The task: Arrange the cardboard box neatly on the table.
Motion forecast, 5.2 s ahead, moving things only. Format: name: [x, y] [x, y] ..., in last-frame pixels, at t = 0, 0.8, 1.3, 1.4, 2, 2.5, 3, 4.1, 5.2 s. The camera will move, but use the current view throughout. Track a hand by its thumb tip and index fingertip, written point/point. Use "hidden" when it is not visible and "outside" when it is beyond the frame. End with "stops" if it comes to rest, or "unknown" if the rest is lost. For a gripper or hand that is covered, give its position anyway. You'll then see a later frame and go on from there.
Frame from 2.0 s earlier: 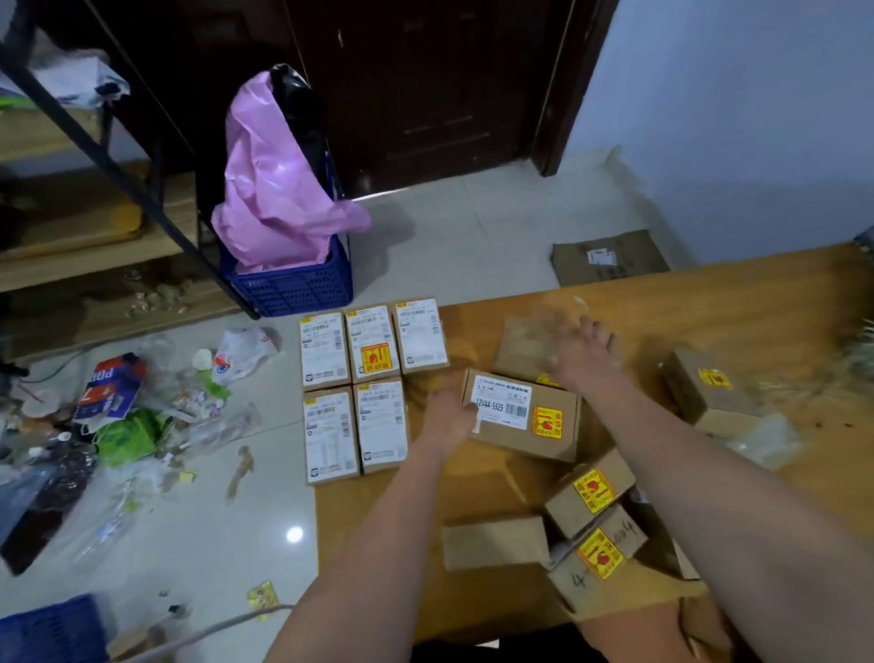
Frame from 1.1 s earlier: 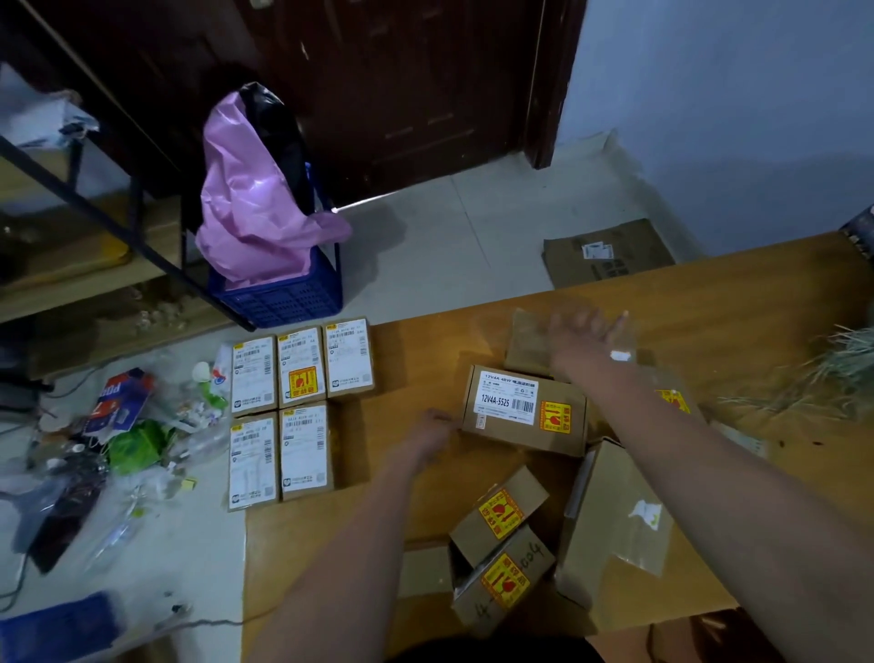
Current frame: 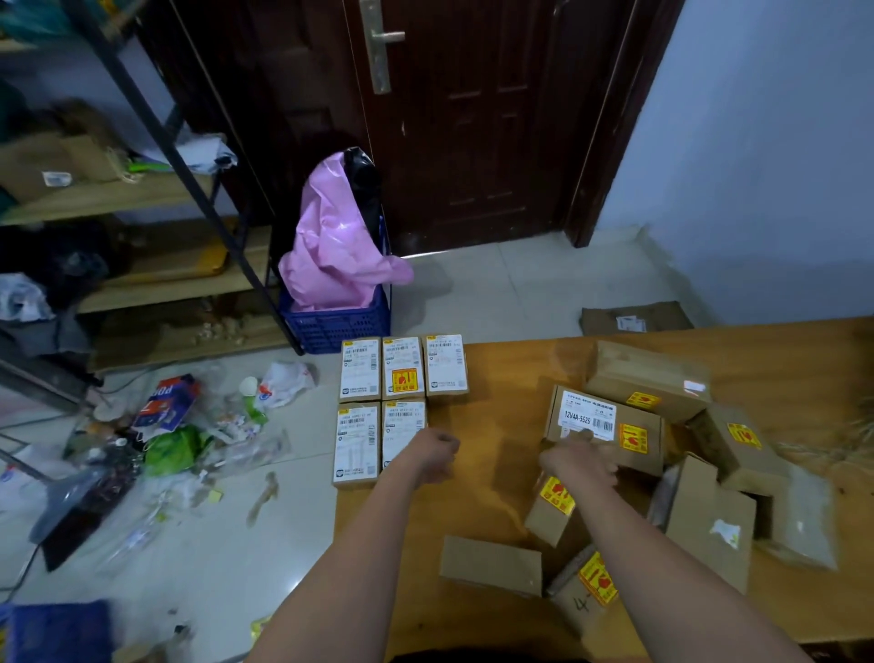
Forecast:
small cardboard box with shipping label: [553, 506] [446, 391] [458, 441] [452, 450] [461, 441] [454, 436] stops
left hand: [456, 448]/[461, 449] [443, 405]/[441, 407] [433, 445]/[427, 408] [438, 434]/[428, 401] [357, 429]/[330, 415] [357, 433]/[347, 436] [345, 392]/[328, 390] [357, 400]/[335, 407] [400, 453]/[406, 465]
right hand: [550, 469]/[591, 444] [470, 369]/[481, 382] [467, 438]/[475, 369] [462, 448]/[460, 394] [468, 432]/[478, 435] [459, 421]/[465, 424] [469, 374]/[490, 371] [443, 410]/[482, 405] [478, 448]/[507, 441]

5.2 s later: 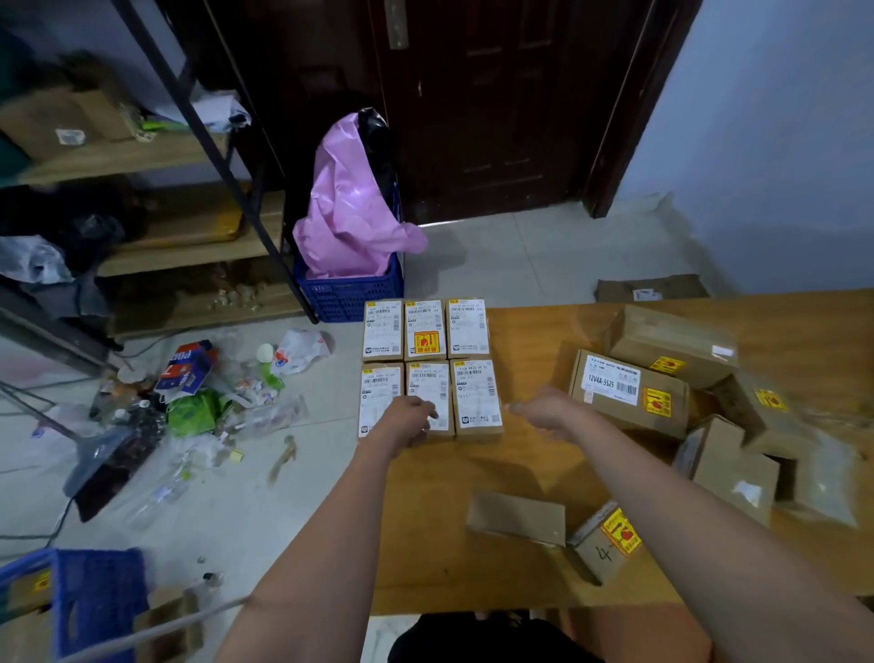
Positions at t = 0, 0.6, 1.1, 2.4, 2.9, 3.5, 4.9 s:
small cardboard box with label and fragile sticker: [516, 518] [500, 518] [479, 488] [376, 498] [382, 485] stops
left hand: [428, 409]/[434, 420] [450, 472]/[453, 478] [458, 479]/[432, 449] [357, 486]/[357, 473] [363, 479]/[360, 462] [361, 471]/[355, 457] [562, 469]/[549, 470]
right hand: [506, 406]/[533, 401] [506, 557]/[507, 500] [482, 477]/[488, 458] [380, 499]/[392, 495] [387, 484]/[401, 478] [394, 477]/[406, 475] [619, 512]/[646, 474]

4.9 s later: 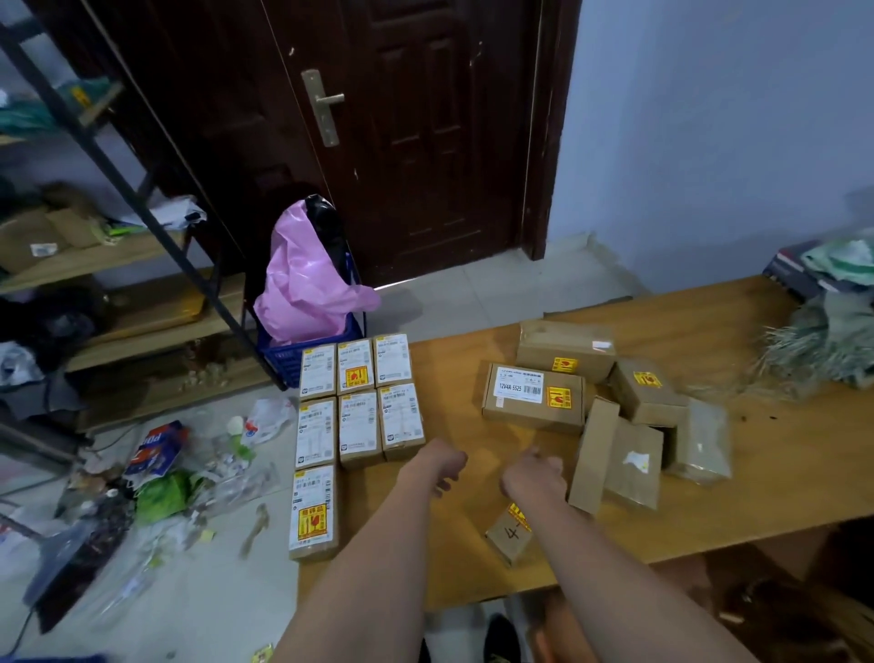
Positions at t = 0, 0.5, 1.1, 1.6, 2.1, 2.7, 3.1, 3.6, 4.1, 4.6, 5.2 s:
small cardboard box with handwritten numbers: [512, 530] [509, 529] [409, 460] [376, 479] [374, 504] [369, 500] [366, 499] [361, 498] [359, 497] [360, 489] [360, 489]
left hand: [461, 459]/[456, 465] [431, 453]/[435, 460] [354, 469]/[359, 472] [328, 469]/[332, 471] [292, 480]/[298, 483] [292, 491]/[289, 487] [296, 493]/[305, 493] [296, 493]/[307, 495] [296, 479]/[293, 492] [354, 405]/[356, 408] [543, 368]/[547, 374]
right hand: [515, 490]/[540, 456] [515, 483]/[524, 473] [417, 462]/[437, 403] [388, 480]/[398, 429] [379, 506]/[393, 476] [379, 494]/[400, 477] [372, 496]/[382, 487] [369, 491]/[379, 487] [369, 482]/[381, 482] [432, 421]/[442, 419] [596, 379]/[607, 380]

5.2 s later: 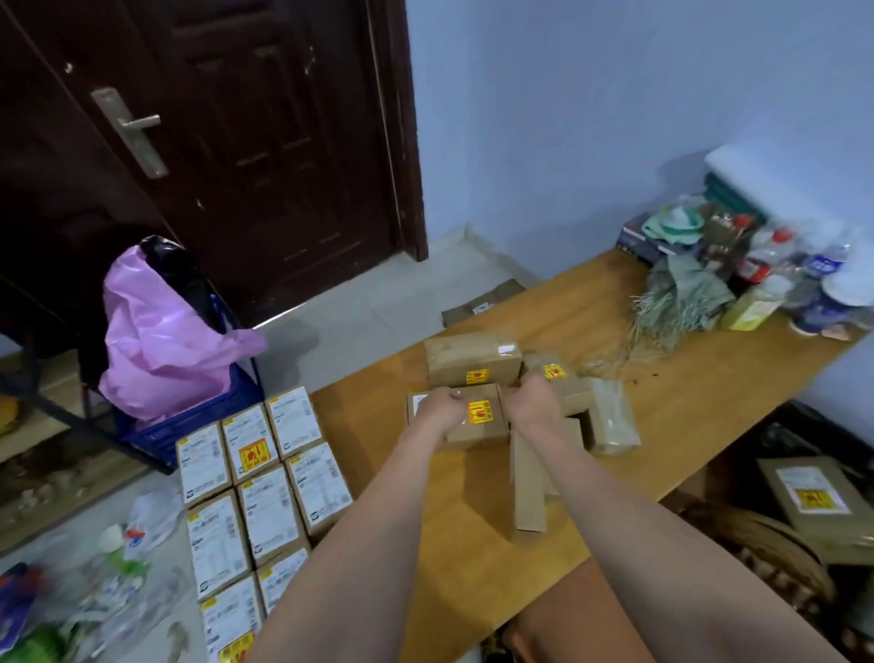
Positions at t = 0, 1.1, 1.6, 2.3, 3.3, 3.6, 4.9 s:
small cardboard box with label and fragile stickers: [557, 380] [555, 370] [512, 366] [333, 483] [342, 552] [360, 567] [349, 570]
left hand: [459, 398]/[465, 401] [491, 365]/[491, 364] [505, 378]/[486, 342] [312, 498]/[290, 479] [247, 541]/[237, 530] [227, 605]/[185, 579] [222, 607]/[198, 593]
right hand: [512, 394]/[521, 391] [555, 351]/[580, 348] [480, 314]/[499, 323] [333, 467]/[355, 469] [327, 571]/[346, 542] [350, 578]/[374, 550] [342, 559]/[357, 546]

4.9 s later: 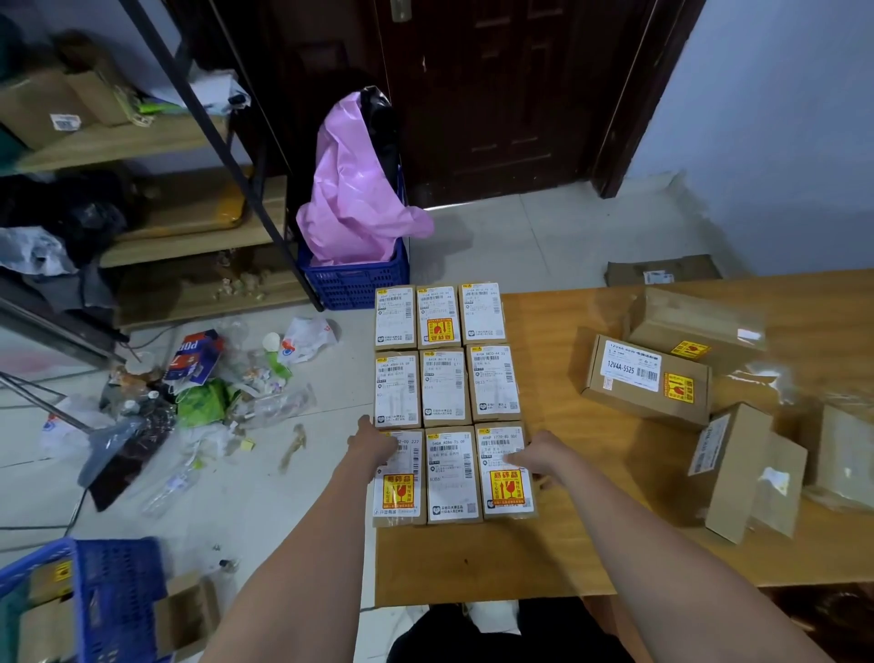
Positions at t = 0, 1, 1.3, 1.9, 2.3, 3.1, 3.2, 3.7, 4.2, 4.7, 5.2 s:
tape-wrapped small cardboard box with label: [844, 458] [844, 458] [864, 460] [841, 452] outside [672, 327] [640, 335] [550, 356] [550, 311] [532, 308] [522, 311]
left hand: [393, 443]/[372, 422] [701, 336]/[690, 318] [737, 356]/[728, 339] [725, 351]/[711, 338] [731, 341]/[720, 329] [643, 293]/[631, 307] [618, 298]/[601, 311] [541, 322]/[513, 301] [511, 292]/[497, 282] [484, 304]/[476, 288] [489, 316]/[482, 279]
right hand: [504, 459]/[515, 454] [837, 384]/[868, 383] [850, 418]/outside [831, 443]/[872, 428] [839, 400]/outside [698, 305]/[664, 314] [666, 312]/[640, 321] [562, 353]/[555, 344] [553, 302]/[558, 304] [537, 300]/[541, 301] [527, 305]/[531, 307]

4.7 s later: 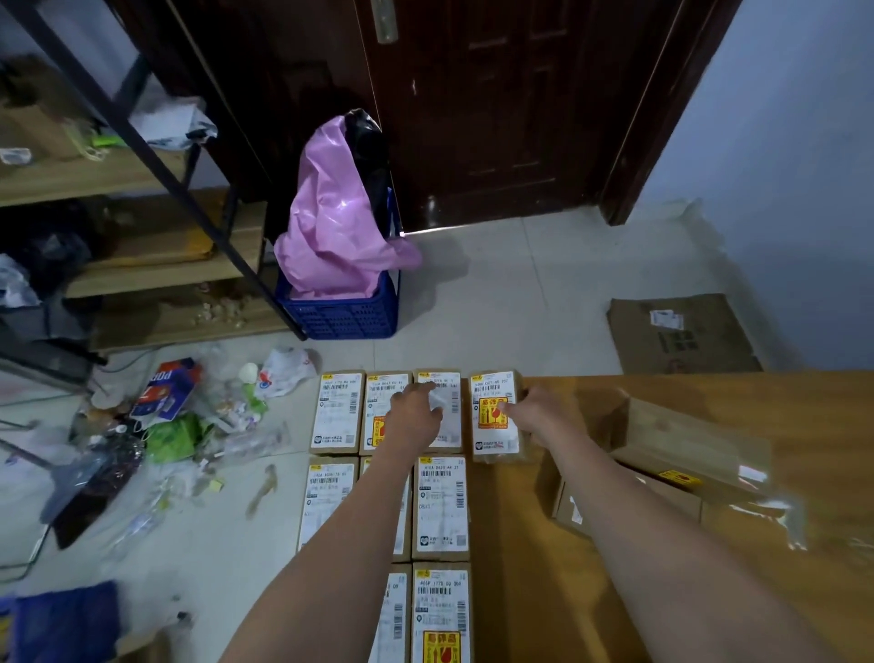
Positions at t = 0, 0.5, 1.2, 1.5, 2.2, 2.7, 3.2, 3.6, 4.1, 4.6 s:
flat cardboard box with barcode label and fragile sticker: [572, 506] [572, 506] [572, 506] [572, 506] [639, 514] [719, 529] [741, 541] stops
cardboard box with torn white label: hidden hidden hidden hidden outside [803, 658] outside outside [756, 503] [579, 522]
slim cardboard box with white label: outside outside outside outside outside [827, 619] outside stops
left hand: [437, 408]/[432, 383] [445, 417]/[441, 369] [472, 409]/[463, 363] [550, 425]/[545, 384] [609, 505]/[580, 449] [690, 559]/[654, 514] [706, 559]/[676, 518] [689, 510]/[683, 502] [655, 462]/[646, 444] [567, 447]/[563, 454]
right hand: [500, 407]/[507, 403] [491, 405]/[497, 403] [534, 393]/[540, 367] [647, 401]/[653, 369] [787, 633]/[780, 632] [777, 615]/[776, 620] [835, 633]/[845, 644] outside [689, 442]/[744, 435] [559, 429]/[558, 451]

